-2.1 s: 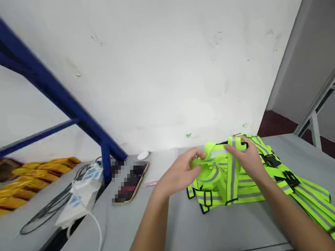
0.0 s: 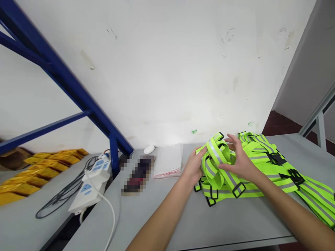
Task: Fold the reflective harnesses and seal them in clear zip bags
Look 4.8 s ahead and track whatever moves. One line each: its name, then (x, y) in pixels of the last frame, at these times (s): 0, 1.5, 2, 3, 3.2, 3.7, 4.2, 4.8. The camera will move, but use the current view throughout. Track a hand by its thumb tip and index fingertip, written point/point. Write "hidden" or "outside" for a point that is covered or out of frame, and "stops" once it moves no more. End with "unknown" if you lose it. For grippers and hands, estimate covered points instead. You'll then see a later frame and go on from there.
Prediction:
neon yellow reflective harness: (220, 165) (217, 164) (229, 159) (227, 169) (227, 169) (228, 169) (230, 169) (229, 175)
left hand: (209, 146)/(207, 148) (190, 143)/(199, 145) (171, 123)/(192, 121) (194, 134)/(194, 132) (219, 160)/(218, 150) (214, 167)/(215, 165) (226, 189)/(223, 182) (202, 196)/(203, 192)
right hand: (219, 161)/(226, 135) (222, 151)/(226, 144) (277, 128)/(270, 133) (244, 137)/(245, 132) (232, 176)/(231, 171) (243, 177)/(242, 183) (244, 174)/(242, 175) (280, 212)/(272, 200)

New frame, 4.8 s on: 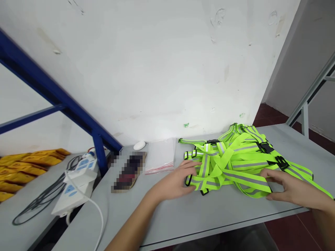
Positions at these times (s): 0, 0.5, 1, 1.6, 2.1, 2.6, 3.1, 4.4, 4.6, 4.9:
neon yellow reflective harness: (221, 166) (215, 159) (216, 164) (223, 162) (221, 163) (217, 171) (213, 166) (212, 164) (214, 164) (215, 157)
left hand: (195, 187)/(196, 183) (186, 162)/(180, 178) (211, 209)/(220, 199) (201, 174)/(200, 182) (197, 171)/(191, 160) (198, 198)/(202, 179) (199, 197)/(198, 172) (193, 170)/(193, 161) (202, 182)/(203, 173) (208, 175)/(202, 180)
right hand: (266, 195)/(260, 185) (247, 172)/(247, 171) (230, 192)/(227, 184) (256, 184)/(248, 177) (243, 176)/(246, 167) (231, 177)/(226, 176) (209, 186)/(211, 191) (210, 160)/(213, 149) (210, 159)/(215, 157) (219, 143)/(218, 140)

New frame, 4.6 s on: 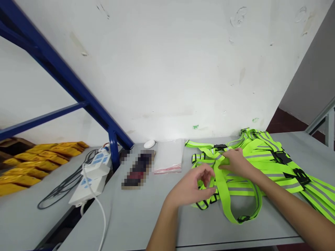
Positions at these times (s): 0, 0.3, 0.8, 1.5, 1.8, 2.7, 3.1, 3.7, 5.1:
neon yellow reflective harness: (224, 170) (226, 164) (229, 165) (226, 168) (231, 160) (214, 180) (208, 178) (228, 137) (250, 140)
left hand: (213, 190)/(213, 180) (218, 182)/(211, 187) (234, 178)/(232, 166) (228, 167)/(226, 156) (210, 159)/(209, 149) (212, 188)/(214, 176) (198, 193)/(206, 170) (182, 155)/(183, 155) (217, 167)/(222, 161)
right hand: (220, 164)/(224, 163) (231, 148)/(230, 146) (235, 155)/(231, 147) (229, 153)/(226, 155) (236, 136)/(242, 134) (224, 162)/(229, 156) (226, 164)/(226, 151) (248, 110)/(246, 100) (261, 107)/(262, 102)

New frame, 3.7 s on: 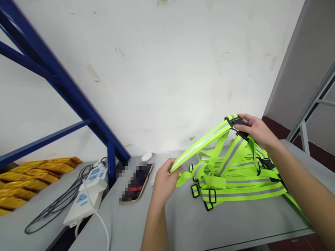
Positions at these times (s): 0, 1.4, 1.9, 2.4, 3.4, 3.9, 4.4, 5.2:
neon yellow reflective harness: (220, 148) (238, 150) (245, 138) (243, 143) (241, 144) (240, 159) (219, 162) (233, 158)
left hand: (182, 166)/(182, 166) (212, 176)/(217, 169) (189, 170)/(194, 161) (207, 177)/(202, 157) (250, 143)/(251, 148) (230, 120)/(233, 115) (211, 159)/(215, 168) (206, 169)/(203, 167)
right hand: (233, 127)/(233, 117) (243, 123)/(244, 119) (274, 105)/(270, 101) (261, 104)/(260, 102) (239, 120)/(245, 116) (241, 147)/(233, 150) (224, 149)/(229, 154) (241, 136)/(240, 141)

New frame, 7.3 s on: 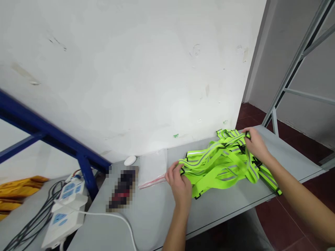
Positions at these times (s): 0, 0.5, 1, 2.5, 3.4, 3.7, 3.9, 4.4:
neon yellow reflective harness: (220, 162) (235, 157) (251, 158) (217, 167) (216, 163) (220, 162) (225, 164) (234, 170)
left hand: (180, 176)/(185, 165) (214, 154)/(219, 145) unknown
right hand: (245, 138)/(241, 133) (266, 135)/(258, 125) (294, 140)/(290, 128) (225, 125)/(230, 122) (228, 125)/(233, 132) (248, 121)/(246, 124) (264, 122)/(262, 126) (259, 135)/(257, 131)

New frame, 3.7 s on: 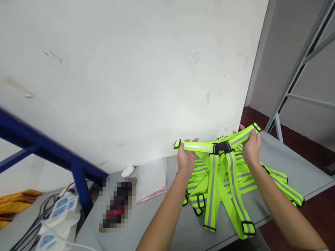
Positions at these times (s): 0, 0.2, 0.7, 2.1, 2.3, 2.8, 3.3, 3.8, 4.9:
neon yellow reflective harness: (224, 174) (230, 178) (239, 182) (240, 183) (241, 185) (237, 183) (236, 187) (237, 189) (241, 191)
left hand: (185, 142)/(190, 141) (187, 144)/(192, 142) (212, 138)/(215, 137) unknown
right hand: (253, 129)/(250, 132) (271, 131)/(268, 135) (265, 143)/(262, 138) (239, 150)/(241, 146) (229, 168)/(226, 153) (235, 155)/(233, 151) (229, 155)/(231, 148) (227, 167)/(223, 155) (231, 162)/(232, 154)

